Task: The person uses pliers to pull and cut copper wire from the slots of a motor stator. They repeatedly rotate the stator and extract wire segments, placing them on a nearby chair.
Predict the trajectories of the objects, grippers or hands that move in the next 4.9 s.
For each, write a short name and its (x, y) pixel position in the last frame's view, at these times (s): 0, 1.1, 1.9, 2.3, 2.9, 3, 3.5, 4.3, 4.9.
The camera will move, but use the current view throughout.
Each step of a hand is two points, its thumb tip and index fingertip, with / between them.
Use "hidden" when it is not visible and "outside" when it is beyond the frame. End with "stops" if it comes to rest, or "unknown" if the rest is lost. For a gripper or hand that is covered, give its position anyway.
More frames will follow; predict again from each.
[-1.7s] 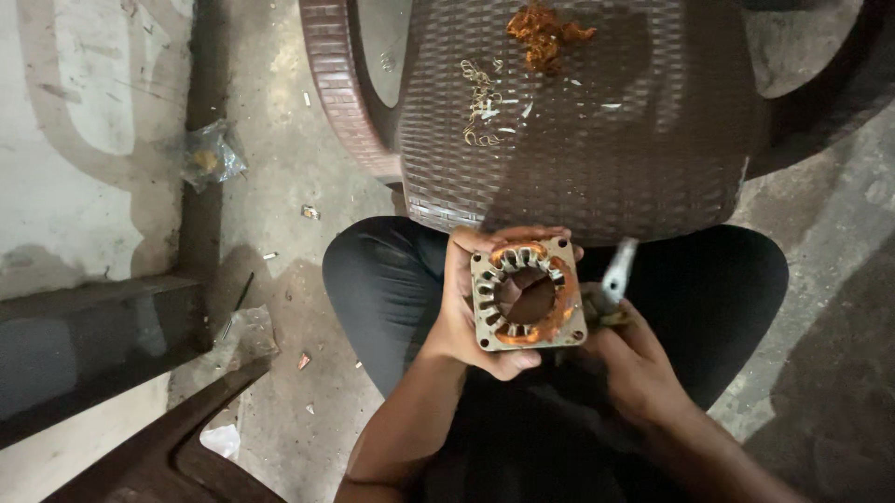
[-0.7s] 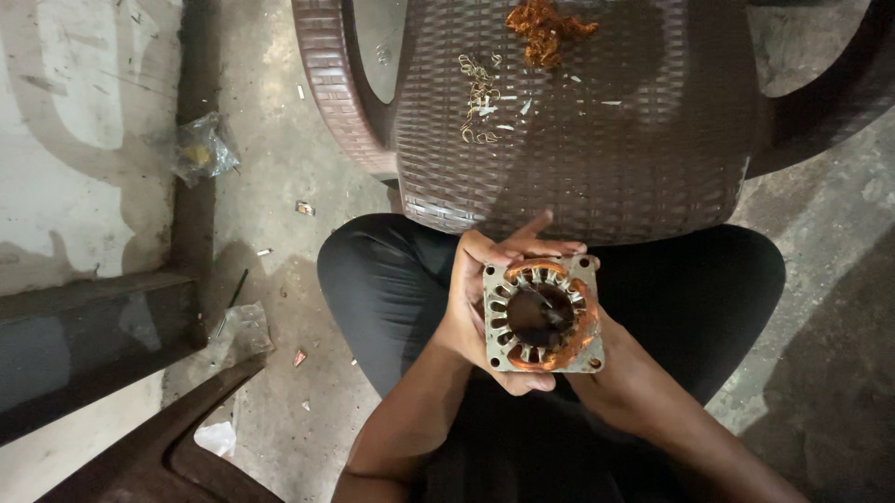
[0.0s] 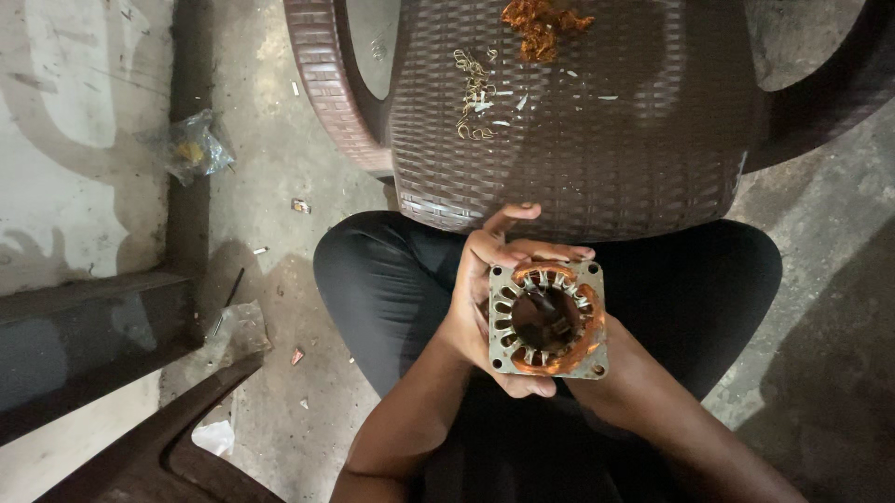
left hand: (545, 396)/(520, 253) (533, 401)/(522, 264) (545, 403)/(535, 254) (549, 398)/(535, 252) (552, 391)/(532, 249) (553, 390)/(533, 249) (523, 390)/(509, 253) (528, 395)/(521, 253) (532, 405)/(522, 257)
right hand: (534, 351)/(523, 324) (521, 358)/(515, 316) (528, 358)/(527, 317) (533, 361)/(530, 317) (522, 357)/(523, 306) (523, 351)/(520, 308) (535, 353)/(521, 322) (540, 350)/(534, 316) (533, 354)/(525, 314)

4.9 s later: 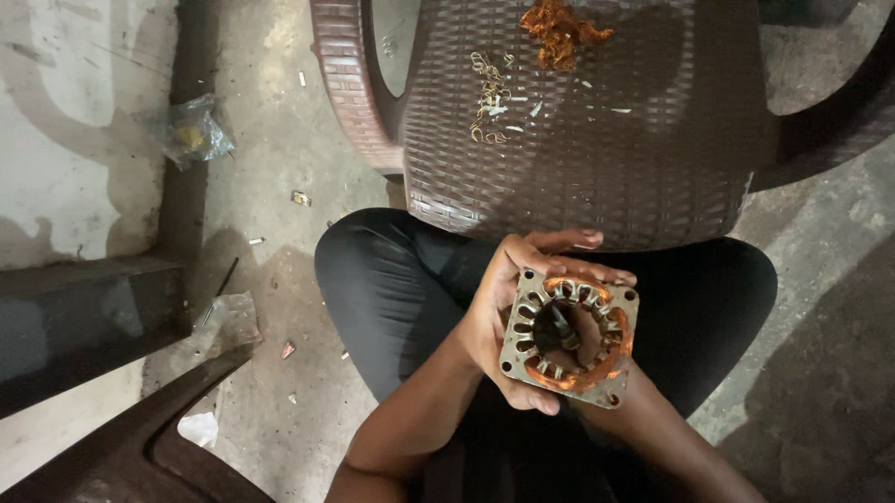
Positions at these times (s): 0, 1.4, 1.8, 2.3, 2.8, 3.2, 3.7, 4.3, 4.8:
square motor stator with copper windings: (568, 337) (573, 342) (581, 339) (581, 343) (584, 346) (587, 349) (581, 339) (582, 328) (553, 332)
needle-nose pliers: (565, 331) (694, 270) (685, 286) (673, 296) (669, 301) (676, 301) (680, 276) (661, 271) (744, 232)
left hand: (553, 413)/(554, 265) (546, 416)/(567, 221) (560, 416)/(569, 224) (555, 422)/(580, 233) (557, 425)/(593, 245) (556, 425)/(599, 251) (553, 408)/(593, 239) (554, 396)/(588, 231) (522, 397)/(560, 268)
right hand: (541, 360)/(534, 320) (719, 278)/(719, 225) (723, 277)/(710, 228) (734, 284)/(716, 244) (803, 264)/(748, 253) (742, 262)/(762, 237) (711, 281)/(716, 229) (711, 286)/(719, 218) (766, 220)/(768, 198)

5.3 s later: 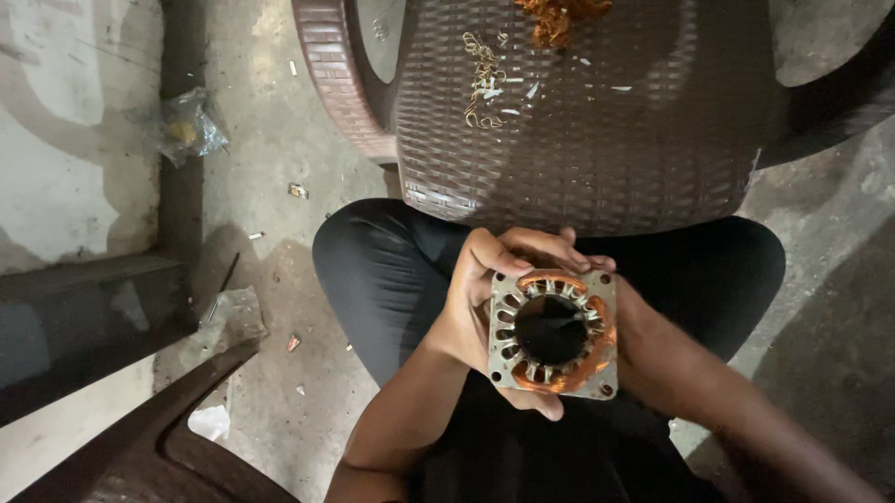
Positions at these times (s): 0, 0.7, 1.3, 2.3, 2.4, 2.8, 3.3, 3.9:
square motor stator with copper windings: (552, 333) (573, 342) (565, 341) (558, 329) (560, 329) (559, 326) (567, 325) (564, 315)
needle-nose pliers: (665, 267) (574, 328) (573, 326) (573, 329) (575, 331) (572, 326) (574, 325) (575, 317)
left hand: (552, 409)/(525, 266) (567, 417)/(540, 278) (556, 419)/(534, 273) (566, 414)/(518, 274) (562, 413)/(517, 272) (567, 410)/(518, 267) (576, 407)/(526, 270) (568, 382)/(543, 257)
right hand: (580, 335)/(569, 280) (553, 377)/(543, 322) (525, 378)/(510, 322) (554, 360)/(552, 314) (553, 361)/(551, 315) (549, 355)/(539, 319) (542, 370)/(548, 304) (549, 345)/(541, 308)

